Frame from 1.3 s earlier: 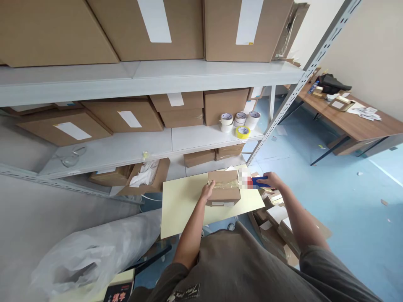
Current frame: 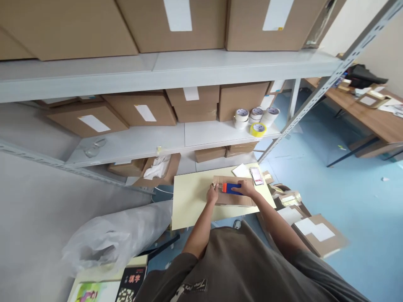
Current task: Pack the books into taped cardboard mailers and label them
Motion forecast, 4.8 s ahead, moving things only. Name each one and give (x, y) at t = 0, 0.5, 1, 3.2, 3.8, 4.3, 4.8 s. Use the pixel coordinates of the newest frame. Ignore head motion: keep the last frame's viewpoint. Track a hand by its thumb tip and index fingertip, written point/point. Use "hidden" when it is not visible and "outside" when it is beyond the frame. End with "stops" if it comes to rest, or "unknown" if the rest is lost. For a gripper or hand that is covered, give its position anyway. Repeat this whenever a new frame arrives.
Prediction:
small brown cardboard mailer box: (232, 190) (237, 190) (218, 187) (216, 182) (215, 181) (214, 181) (212, 179)
orange and blue tape dispenser: (232, 188) (284, 195) (240, 184) hidden (251, 189) stops
left hand: (217, 184)/(215, 185) (221, 183)/(219, 184) (199, 182)/(198, 185) (208, 175)/(207, 179) (204, 181)/(203, 177) (207, 197)/(206, 193) (223, 174)/(221, 167)
right hand: (232, 189)/(238, 189) (284, 194)/(290, 195) (240, 184)/(249, 187) unknown

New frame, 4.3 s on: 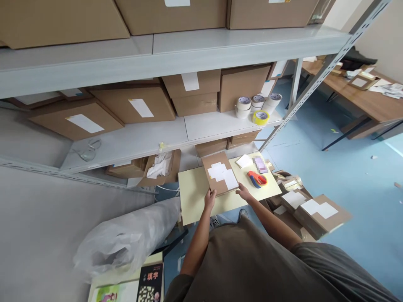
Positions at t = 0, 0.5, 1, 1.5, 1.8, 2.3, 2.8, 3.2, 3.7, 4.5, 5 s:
strip of white labels: (244, 161) (244, 161) (242, 160) (241, 161) (244, 159) (249, 158) (253, 159) (252, 158) (250, 159) (237, 165) (245, 162)
white shipping label: hidden hidden hidden hidden hidden hidden hidden hidden hidden (257, 154) (220, 159)
left hand: (215, 190)/(213, 186) (230, 165)/(227, 158) (239, 161)/(235, 159) (239, 159)/(239, 159) (243, 158)/(243, 158) (249, 155)/(246, 156) (255, 155)/(250, 157) (255, 155)/(251, 157) (252, 154)/(249, 156) (247, 151)/(247, 157) (223, 164)/(221, 166)
right hand: (236, 192)/(233, 182) (251, 169)/(252, 159) (248, 165)/(248, 158) (245, 166)/(242, 160) (249, 157)/(249, 154) (262, 149)/(263, 153) (268, 151)/(269, 155) (267, 151)/(268, 154) (266, 150)/(267, 154) (262, 150)/(259, 148) (231, 160)/(229, 160)

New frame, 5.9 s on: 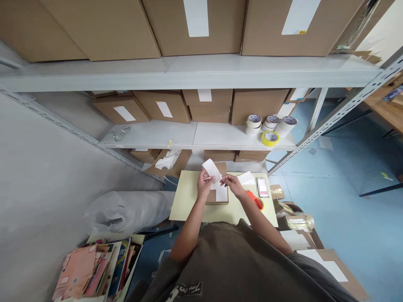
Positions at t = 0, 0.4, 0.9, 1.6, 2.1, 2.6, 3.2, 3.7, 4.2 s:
white shipping label: (212, 171) (220, 179) (229, 175) (195, 170) (152, 186) (145, 185) (205, 181) (212, 189) (216, 191)
label backing paper: hidden hidden hidden (230, 173) (171, 165) hidden hidden hidden hidden
left hand: (215, 175)/(210, 172) (223, 179)/(224, 180) (227, 180)/(225, 180) (187, 173)/(188, 175) (145, 191)/(151, 191) (149, 191)/(153, 192) (203, 186)/(199, 184) (207, 194)/(204, 192) (207, 197)/(206, 194)
right hand: (222, 179)/(222, 182) (224, 180)/(223, 182) (231, 179)/(232, 182) (232, 175)/(237, 178) (170, 163)/(176, 164) (160, 179)/(164, 185) (207, 187)/(209, 189) (214, 196)/(219, 191) (215, 199)/(218, 196)

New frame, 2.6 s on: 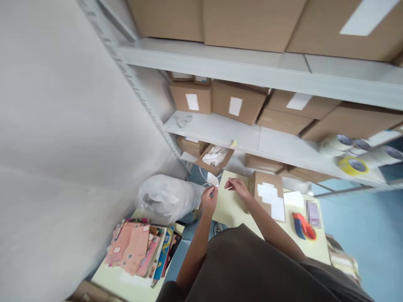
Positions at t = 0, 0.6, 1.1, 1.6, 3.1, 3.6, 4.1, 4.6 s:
small brown cardboard mailer box: (268, 195) (268, 195) (268, 195) (268, 195) (240, 186) (285, 197) (358, 264) outside
white shipping label: (213, 180) (268, 191) (266, 199) (268, 202) hidden hidden hidden hidden
left hand: (218, 188)/(219, 189) (266, 195)/(259, 191) (261, 204)/(258, 200) (260, 206)/(259, 203) (243, 206)/(238, 196) (286, 223)/(284, 204) (383, 300)/(378, 277) outside
right hand: (229, 177)/(228, 184) (275, 199)/(272, 201) (269, 208)/(272, 203) (267, 210)/(270, 208) unknown

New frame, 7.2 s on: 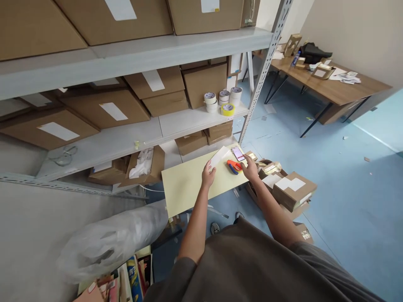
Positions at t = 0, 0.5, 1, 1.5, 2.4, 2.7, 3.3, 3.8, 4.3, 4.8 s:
orange and blue tape dispenser: (234, 167) (233, 165) (235, 165) (225, 149) (212, 149) (211, 135) (198, 119) stops
left hand: (217, 168)/(212, 160) (223, 163)/(219, 159) (223, 168)/(220, 167) (213, 146)/(214, 144) (186, 141)/(190, 141) (188, 138)/(181, 132) (181, 151)/(171, 144) (171, 182)/(166, 179) (137, 279)/(125, 282) outside
right hand: (242, 163)/(242, 155) (236, 165)/(235, 164) (231, 166)/(231, 164) (224, 154)/(227, 151) (210, 155)/(213, 151) (209, 140)/(211, 135) (198, 123)/(198, 119) (180, 141)/(173, 135) (135, 230)/(122, 230) outside

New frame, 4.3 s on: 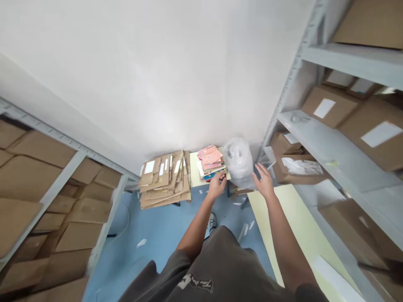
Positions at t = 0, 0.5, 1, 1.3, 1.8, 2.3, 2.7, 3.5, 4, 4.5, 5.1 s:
small pink booklet: (211, 156) (211, 156) (210, 158) (206, 158) (207, 153) (238, 166) (308, 219) (359, 234) (350, 228) (354, 235) (362, 236)
left hand: (226, 178)/(226, 171) (194, 162)/(194, 158) (204, 161)/(203, 162) (202, 162)/(200, 162) (199, 154)/(200, 155) (231, 166)/(232, 165) (296, 211)/(293, 206) (335, 239)/(347, 233) (333, 222)/(340, 214) (346, 227)/(351, 224) (347, 241)/(360, 233)
right hand: (254, 174)/(254, 165) (212, 160)/(213, 155) (211, 168)/(209, 162) (208, 168)/(205, 162) (212, 153)/(214, 153) (246, 168)/(248, 168) (329, 234)/(324, 228) (344, 235)/(346, 231) (348, 236)/(352, 233) (361, 254)/(363, 248) (364, 249)/(364, 238)

